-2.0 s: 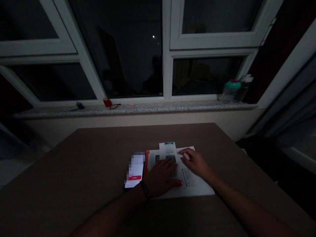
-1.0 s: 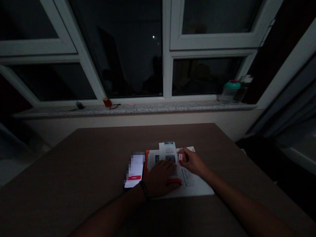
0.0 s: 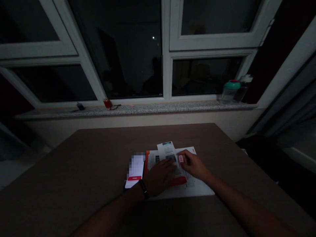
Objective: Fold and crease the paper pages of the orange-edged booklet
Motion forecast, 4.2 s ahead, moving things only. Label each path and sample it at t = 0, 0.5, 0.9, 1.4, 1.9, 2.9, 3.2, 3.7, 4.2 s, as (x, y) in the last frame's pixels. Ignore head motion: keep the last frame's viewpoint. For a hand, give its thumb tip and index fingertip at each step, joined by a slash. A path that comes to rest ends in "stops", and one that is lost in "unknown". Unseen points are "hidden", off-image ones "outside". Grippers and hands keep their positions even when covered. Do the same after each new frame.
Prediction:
small pink paper cutter: (181, 159) (180, 163) (180, 165) (180, 166) (180, 166) (183, 161) (184, 160) (184, 155) (183, 157)
left hand: (173, 176)/(178, 168) (170, 175)/(178, 167) (171, 174)/(171, 161) (164, 171)/(168, 158) (163, 171)/(169, 159) (168, 174)/(175, 164) (168, 174)/(176, 165) (170, 174)/(176, 165) (172, 175)/(177, 166)
right hand: (183, 164)/(179, 157) (180, 166)/(178, 165) (181, 171)/(177, 164) (179, 175)/(173, 162) (179, 174)/(173, 162) (181, 163)/(177, 161) (183, 161)/(180, 161) (184, 157)/(182, 156) (184, 160)/(183, 158)

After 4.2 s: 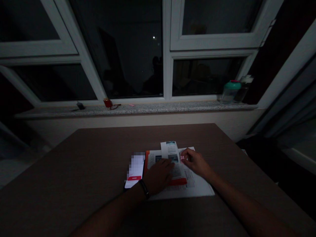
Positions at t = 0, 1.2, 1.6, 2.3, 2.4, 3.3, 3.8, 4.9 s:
folded printed sheet with orange edge: (172, 162) (172, 161) (173, 161) (169, 159) (169, 159) (166, 158) (166, 158) (162, 162)
small pink paper cutter: (183, 157) (183, 161) (183, 165) (181, 167) (181, 167) (179, 163) (179, 168) (180, 166)
left hand: (172, 175)/(176, 166) (175, 179)/(177, 166) (179, 187)/(178, 167) (177, 183)/(173, 165) (177, 182)/(173, 165) (175, 178)/(170, 163) (171, 175)/(170, 163) (176, 180)/(173, 164)
right hand: (183, 160)/(183, 158) (183, 165)/(187, 164) (183, 169)/(187, 167) (181, 171)/(184, 169) (181, 171)/(184, 169) (179, 166)/(182, 165) (179, 172)/(181, 169) (179, 168)/(182, 167)

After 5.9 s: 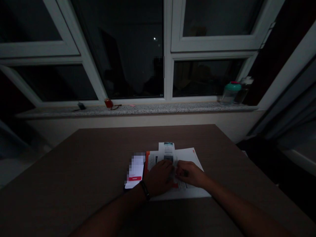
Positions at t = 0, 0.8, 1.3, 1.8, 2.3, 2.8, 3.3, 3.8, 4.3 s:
folded printed sheet with orange edge: (167, 163) (167, 162) (165, 160) (165, 160) (167, 164) (166, 167) (167, 169) (164, 173) (165, 173)
small pink paper cutter: (177, 172) (178, 174) (179, 175) (178, 175) (178, 168) (177, 163) (177, 164) (179, 170) (179, 163)
left hand: (172, 181)/(175, 171) (172, 180)/(175, 171) (172, 177)/(174, 167) (172, 178)/(174, 168) (172, 182)/(175, 172) (172, 179)/(173, 178) (172, 180)/(177, 171) (175, 178)/(175, 177) (173, 180)/(175, 176)
right hand: (178, 176)/(181, 176) (179, 182)/(182, 181) (178, 180)/(183, 180) (178, 181)/(182, 179) (178, 170)/(180, 169) (180, 164)/(181, 166) (179, 167)/(180, 168) (180, 174)/(179, 173) (180, 165)/(181, 166)

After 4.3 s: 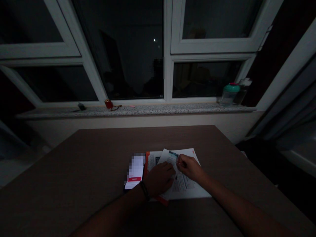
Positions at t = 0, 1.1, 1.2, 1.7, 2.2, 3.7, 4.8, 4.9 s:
folded printed sheet with orange edge: (165, 173) (165, 173) (165, 173) (165, 173) (165, 173) (163, 177) stops
right hand: (180, 165)/(181, 166) (180, 170)/(181, 173) (180, 174)/(180, 176) (180, 170)/(181, 172) (180, 167)/(181, 168) (181, 163)/(182, 165) (184, 160)/(184, 163) (182, 163)/(183, 166)

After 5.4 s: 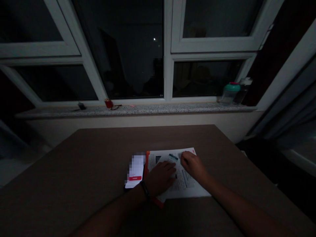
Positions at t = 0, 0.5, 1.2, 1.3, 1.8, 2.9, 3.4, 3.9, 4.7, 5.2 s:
folded printed sheet with orange edge: (163, 176) (163, 176) (166, 173) (166, 173) (166, 173) (167, 170) (167, 169) (168, 168) (167, 167) (167, 166)
small pink paper cutter: hidden (178, 167) (180, 160) (179, 162) (179, 161) (179, 161) (178, 165) (178, 169) (178, 166) (178, 164)
left hand: (175, 179)/(177, 172) (174, 179)/(178, 169) (174, 180)/(178, 167) (174, 180)/(179, 167) (174, 179)/(177, 169) (171, 176)/(176, 165) (171, 177)/(176, 164) stops
right hand: (183, 159)/(184, 163) (180, 169)/(182, 172) (181, 160)/(183, 162) (180, 164)/(182, 166) (180, 163)/(182, 164) (180, 163)/(181, 162) (180, 167)/(180, 167) (180, 172)/(181, 172) (178, 168)/(180, 168) (179, 165)/(180, 165)

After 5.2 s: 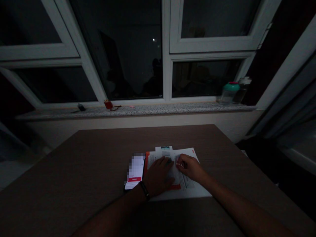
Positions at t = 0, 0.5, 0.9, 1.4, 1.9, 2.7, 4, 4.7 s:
folded printed sheet with orange edge: (166, 167) (167, 167) (166, 167) (164, 164) (164, 164) (170, 167) (176, 167) (176, 169)
small pink paper cutter: (178, 165) (178, 174) (179, 176) (178, 173) (184, 160) hidden hidden hidden
left hand: (172, 181)/(174, 163) (172, 181)/(174, 164) (173, 180)/(174, 164) (171, 175)/(172, 161) (171, 176)/(171, 162) (167, 169)/(166, 155) (167, 164)/(165, 158) (173, 172)/(174, 155)
right hand: (179, 166)/(180, 166) (179, 176)/(180, 176) (180, 180)/(182, 178) (179, 176)/(180, 175) (185, 162)/(184, 161) (180, 169)/(176, 164) (182, 167)/(178, 164) (186, 155)/(183, 158)

